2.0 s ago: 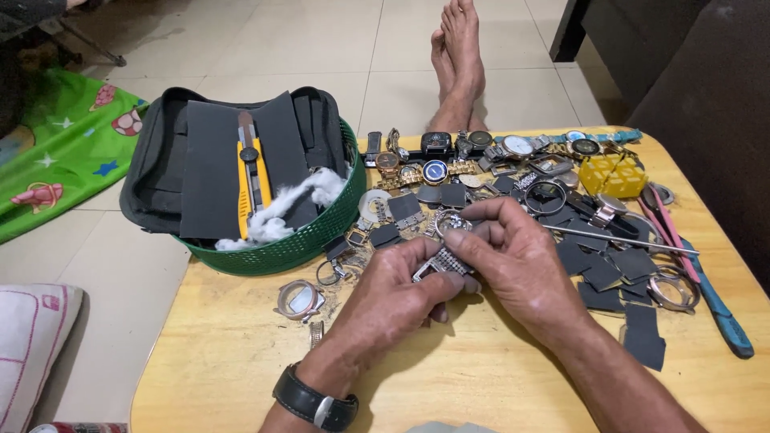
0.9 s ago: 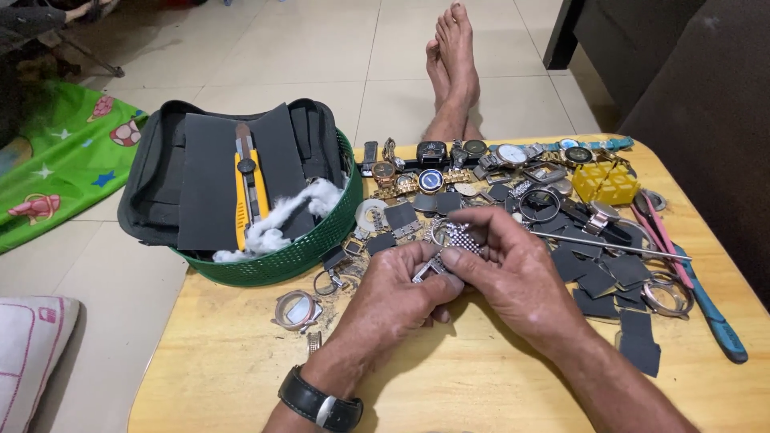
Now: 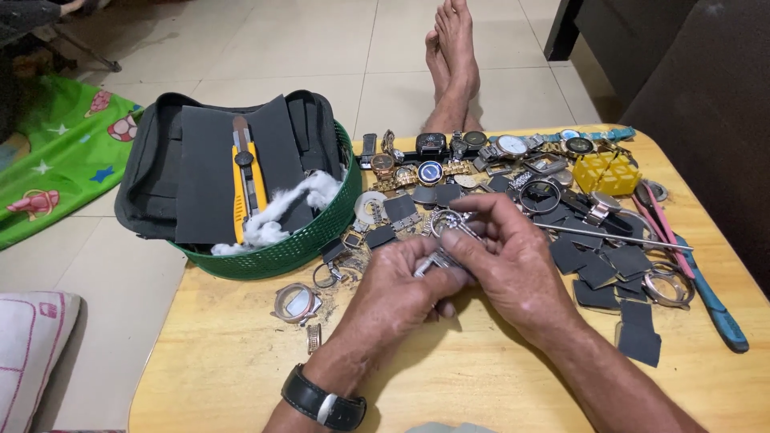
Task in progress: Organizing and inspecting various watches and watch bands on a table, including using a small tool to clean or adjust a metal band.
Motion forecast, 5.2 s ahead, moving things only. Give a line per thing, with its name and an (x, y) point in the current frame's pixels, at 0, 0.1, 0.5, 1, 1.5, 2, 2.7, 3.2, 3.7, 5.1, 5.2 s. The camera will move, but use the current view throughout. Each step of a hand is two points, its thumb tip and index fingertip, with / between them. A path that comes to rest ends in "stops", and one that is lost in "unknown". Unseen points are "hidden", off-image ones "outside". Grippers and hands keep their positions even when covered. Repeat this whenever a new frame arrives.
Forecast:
left hand: (461, 277)/(463, 262) (462, 276)/(462, 262) (464, 272)/(463, 254) (456, 260)/(466, 277) (447, 251)/(457, 270) (443, 250)/(454, 257) (442, 248)/(455, 255) (434, 245)/(451, 259) (457, 265)/(465, 288) (443, 255)/(458, 269) (441, 255)/(458, 268)
right hand: (449, 244)/(451, 207) (449, 243)/(453, 204) (467, 225)/(468, 204) (464, 223)/(469, 210) (459, 233)/(456, 222) (458, 237)/(460, 207) (460, 229)/(468, 210) (455, 233)/(465, 207) (453, 232)/(462, 214) (453, 233)/(455, 231) (457, 230)/(459, 227)

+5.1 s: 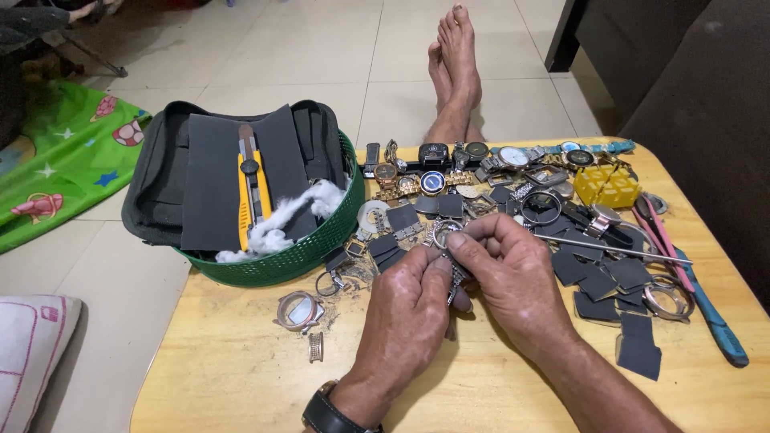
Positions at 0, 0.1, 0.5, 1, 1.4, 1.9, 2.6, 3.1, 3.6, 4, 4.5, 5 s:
small dark sandpaper piece: (458, 261) (461, 260) (460, 261) (452, 255) hidden hidden hidden hidden hidden hidden hidden (465, 228)
left hand: (448, 267)/(462, 281) (445, 268)/(462, 280) (447, 265)/(466, 269) (467, 277)/(470, 276) (466, 279)/(473, 281) (466, 280)/(469, 273) (466, 281)/(469, 278) (467, 283)/(472, 280) (435, 250)/(454, 263) (446, 257)/(460, 277) (449, 254)/(462, 260) (449, 267)/(457, 255)
right hand: (457, 245)/(459, 243) (461, 242)/(463, 239) (458, 241)/(456, 242) (460, 245)/(460, 233) (460, 239)/(453, 228) (458, 247)/(469, 209) (462, 241)/(465, 225) (459, 243)/(462, 220) (454, 254)/(447, 235) (462, 243)/(463, 216) (467, 245)/(465, 224) (466, 239)/(466, 225)

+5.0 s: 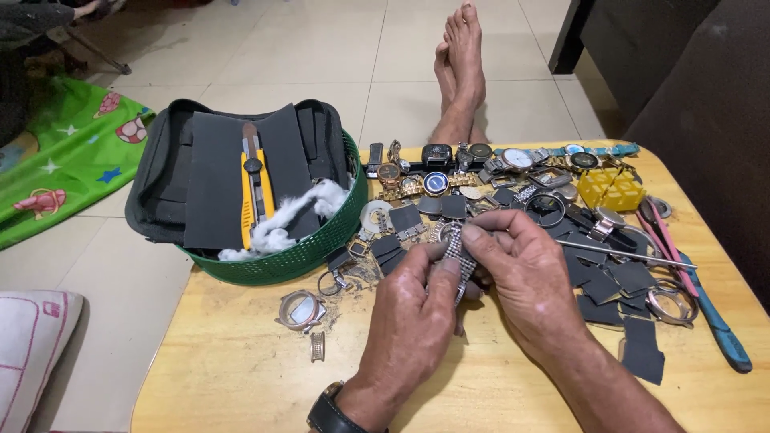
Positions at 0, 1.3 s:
small dark sandpaper piece: (469, 229) (473, 253)
left hand: (453, 267)/(462, 255) (444, 269)/(464, 271)

